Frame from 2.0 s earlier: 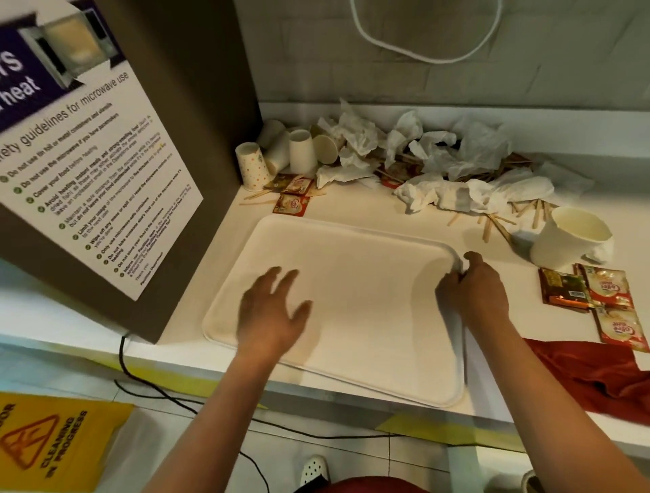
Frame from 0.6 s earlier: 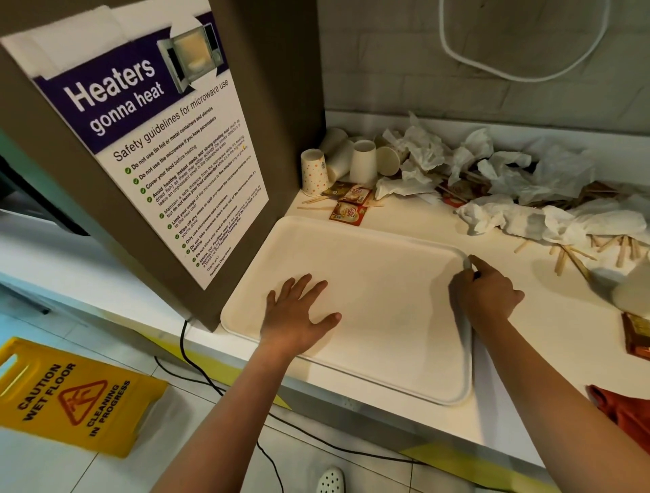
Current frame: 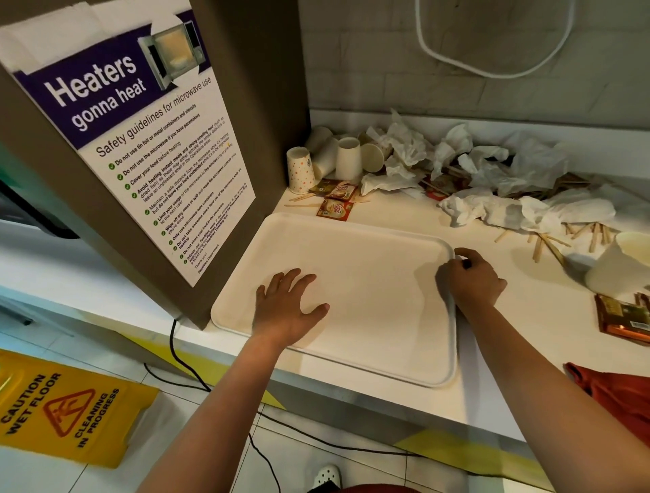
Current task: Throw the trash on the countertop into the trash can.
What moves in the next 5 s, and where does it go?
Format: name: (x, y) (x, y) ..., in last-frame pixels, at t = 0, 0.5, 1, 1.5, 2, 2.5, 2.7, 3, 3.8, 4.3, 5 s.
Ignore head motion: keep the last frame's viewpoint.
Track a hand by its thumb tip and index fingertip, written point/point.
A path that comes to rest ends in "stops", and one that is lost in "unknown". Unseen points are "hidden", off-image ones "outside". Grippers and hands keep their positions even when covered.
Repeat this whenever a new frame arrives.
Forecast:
gold coffee sachets: (623, 318) (623, 318) (623, 318) (623, 318) (611, 331) (591, 311) (632, 340) outside hidden hidden hidden
white paper cup: (622, 266) (622, 266) (622, 266) (622, 266) (622, 266) (622, 266) (622, 266) (622, 266) (622, 266) (622, 266) (637, 259)
left hand: (324, 303)/(312, 272) (356, 289)/(357, 272) (504, 313)/(512, 302) (647, 314)/(602, 290) (639, 342)/(591, 297) (617, 320)/(587, 280) outside/(640, 311) outside outside outside outside/(601, 238)
right hand: (460, 259)/(456, 250) (464, 278)/(474, 258) outside outside outside outside outside outside outside outside outside

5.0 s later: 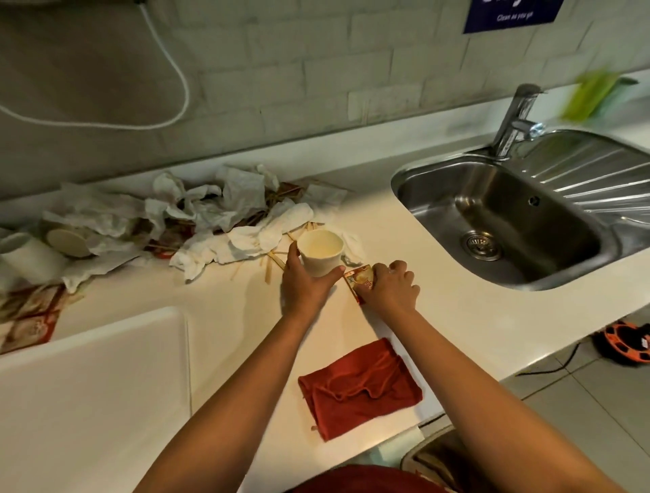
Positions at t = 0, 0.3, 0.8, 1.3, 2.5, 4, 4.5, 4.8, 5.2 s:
single creamer sachet: (360, 280) (368, 288) (452, 316) (542, 479) outside stops
white paper cup: (320, 253) (319, 251) (410, 301) (463, 482) outside stops
long twisted white tissue: (272, 228) (272, 228) (272, 228) (272, 228) (272, 228) (272, 203) (270, 200) (293, 208) (358, 240)
small crumpled white tissue: (353, 249) (353, 249) (353, 249) (353, 249) (353, 249) (338, 239) (338, 240) (351, 255) (406, 292)
left hand: (348, 266)/(298, 243) (344, 265)/(300, 249) (445, 325)/(410, 294) outside/(469, 486) (352, 332)/(354, 320) (246, 227)/(244, 211) (259, 234)/(257, 224) (277, 248)/(280, 238) (351, 299)/(356, 285)
right hand: (357, 283)/(377, 269) (371, 295)/(380, 274) (464, 319)/(464, 303) outside/(567, 481) (430, 334)/(421, 325) (352, 256)/(347, 250) (356, 246)/(351, 245) (362, 261)/(350, 250) (408, 299)/(397, 279)

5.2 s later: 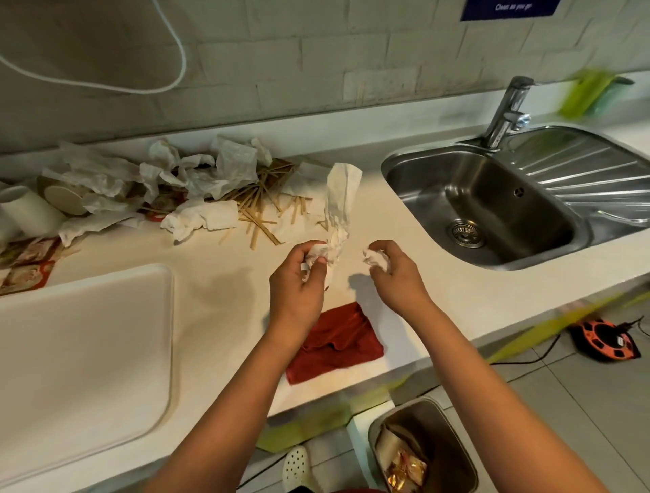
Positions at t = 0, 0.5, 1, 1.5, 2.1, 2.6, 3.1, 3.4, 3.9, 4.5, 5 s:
long twisted white tissue: (338, 211) (460, 334) (412, 442) (406, 448) stops
small crumpled white tissue: (376, 258) (422, 355) (467, 450) hidden hidden hidden hidden hidden hidden hidden hidden
large crumpled white tissue: (198, 218) (198, 218) (198, 218) (198, 218) (198, 218) (198, 218) (193, 216) (198, 223) (204, 196) (197, 208) (209, 224)
few wooden stirrers: hidden hidden hidden hidden hidden (255, 224) (243, 210) (246, 208) (242, 208) (246, 215) (264, 237)
left hand: (320, 256)/(325, 243) (450, 412)/(460, 401) (422, 466)/(417, 453) (431, 446)/(426, 438) (355, 295)/(363, 287) (227, 237)/(229, 225) (219, 218)/(221, 202) (217, 221)/(226, 205) (186, 181)/(189, 176) (165, 184)/(162, 174) (173, 196)/(171, 186)
right hand: (377, 264)/(369, 246) (494, 369)/(481, 351) (462, 460)/(461, 441) (469, 462)/(463, 452) (410, 300)/(402, 294) (320, 251)/(312, 247) (259, 219)/(266, 214) (252, 221)/(263, 215) (255, 217)/(259, 218) (266, 226)/(264, 220) (282, 244)/(283, 246)

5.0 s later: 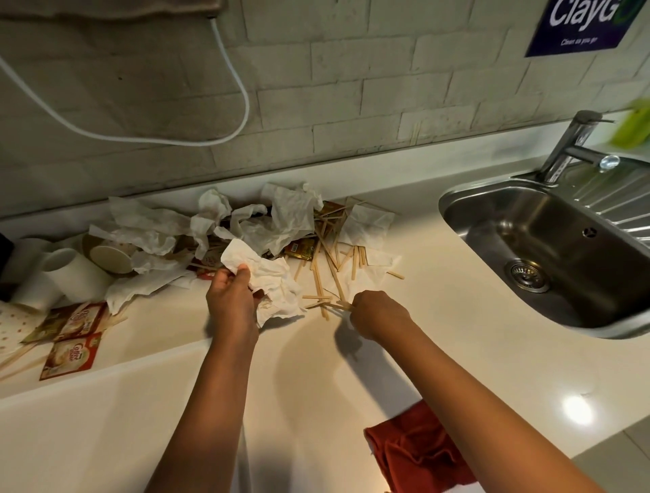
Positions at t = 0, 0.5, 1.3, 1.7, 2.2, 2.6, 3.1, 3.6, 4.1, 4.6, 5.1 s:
large crumpled white tissue: (264, 281) (281, 282) (464, 417) outside outside stops
few wooden stirrers: (338, 304) (364, 313) outside outside outside hidden hidden hidden hidden hidden hidden
left hand: (244, 265)/(242, 254) (266, 278)/(261, 262) outside/(563, 487) outside outside outside (416, 393)/(416, 372) (276, 321)/(273, 306) (301, 319)/(298, 282) (288, 306)/(294, 298) (281, 310)/(287, 299)
right hand: (359, 313)/(356, 312) (393, 317)/(390, 323) outside outside outside outside (508, 390)/(497, 389) (373, 319)/(370, 319) (331, 274)/(340, 265) (329, 288)/(331, 279) (321, 293)/(331, 276)

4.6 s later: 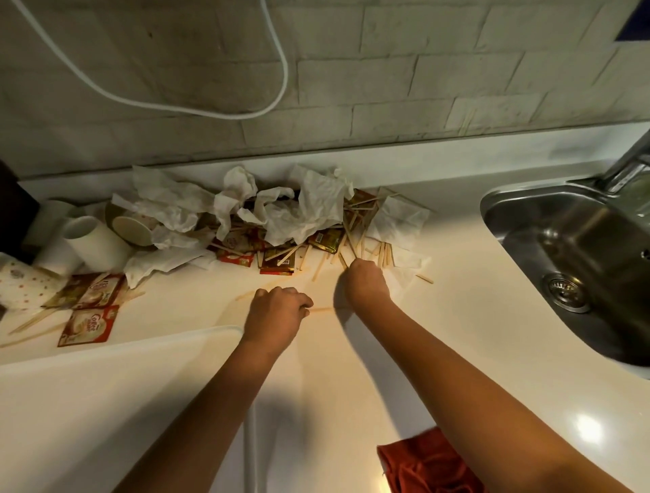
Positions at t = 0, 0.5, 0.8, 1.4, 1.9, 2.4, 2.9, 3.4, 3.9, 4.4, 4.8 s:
pair of wooden stirrers: (318, 308) (320, 308) (321, 307) (309, 290) (306, 292) (311, 301) (335, 292) (324, 296) (365, 283) outside outside
small bunch of wooden stirrers: (350, 252) (352, 258) (361, 255) (361, 265) (366, 269) (397, 266) (393, 268) (412, 273) (438, 302) outside outside
flat white napkin: (402, 270) (402, 270) (391, 265) (390, 275) (370, 308) (379, 304) (377, 318) (351, 311) (351, 325) (330, 344) (330, 344)
left hand: (308, 300)/(314, 292) (300, 304)/(307, 293) (295, 304)/(303, 296) (292, 297)/(299, 288) (291, 296)/(297, 293) (298, 306)/(304, 299) (344, 307)/(349, 292) (334, 309)/(332, 314) (350, 307)/(362, 293) outside outside
right hand: (352, 286)/(355, 276) (343, 290)/(355, 272) (360, 275)/(361, 271) (365, 275)/(363, 281) (372, 282)/(363, 282) (400, 277)/(389, 274) (389, 285)/(379, 288) (408, 292)/(395, 293) (454, 329)/(432, 314) outside outside

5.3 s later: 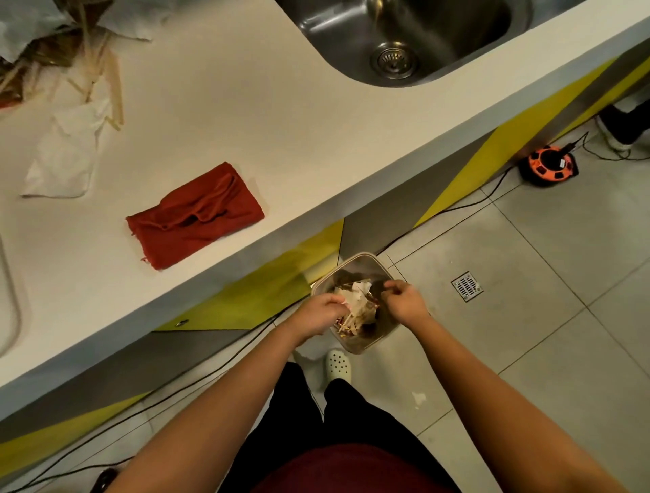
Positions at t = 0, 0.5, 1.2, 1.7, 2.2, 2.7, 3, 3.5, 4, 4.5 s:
flat white napkin: (66, 152) (66, 152) (48, 135) (32, 128) (31, 124) outside (37, 89) (302, 220) (336, 322) (344, 299)
three wooden stirrers: (114, 92) (114, 92) (110, 98) (109, 75) (108, 79) (84, 50) (126, 46) (379, 171) (380, 304) (361, 311)
left hand: (350, 306)/(346, 298) (203, 160)/(207, 141) (55, 161)/(58, 144) (33, 145)/(27, 135) (28, 139)/(27, 135) outside (43, 114)/(37, 82) (294, 242)/(288, 224) (331, 336)/(333, 324) (336, 300)/(337, 295)
right hand: (386, 292)/(384, 285) (303, 138)/(291, 129) (112, 117)/(133, 109) (129, 87)/(139, 84) (133, 89)/(149, 89) (127, 65)/(125, 83) (190, 78)/(171, 73) (390, 201)/(384, 187) (394, 327)/(384, 330) (385, 290)/(383, 283)

